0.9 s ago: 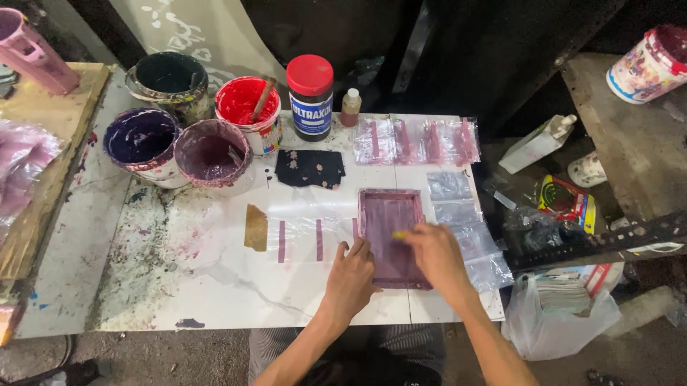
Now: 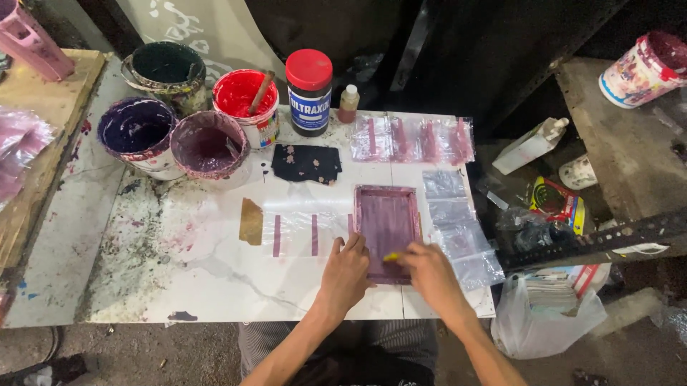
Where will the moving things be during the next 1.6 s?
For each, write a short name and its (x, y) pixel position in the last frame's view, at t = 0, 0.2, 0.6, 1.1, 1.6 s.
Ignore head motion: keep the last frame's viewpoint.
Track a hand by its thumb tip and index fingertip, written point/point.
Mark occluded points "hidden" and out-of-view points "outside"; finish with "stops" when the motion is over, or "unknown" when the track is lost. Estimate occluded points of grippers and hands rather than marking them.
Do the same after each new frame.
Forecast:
small yellow squeegee: (393, 257) (395, 218) (387, 245) (393, 223) (397, 234)
right hand: (407, 264)/(395, 271) (404, 225)/(394, 223) (398, 253)/(388, 259) (403, 228)/(392, 230) (408, 251)/(398, 241)

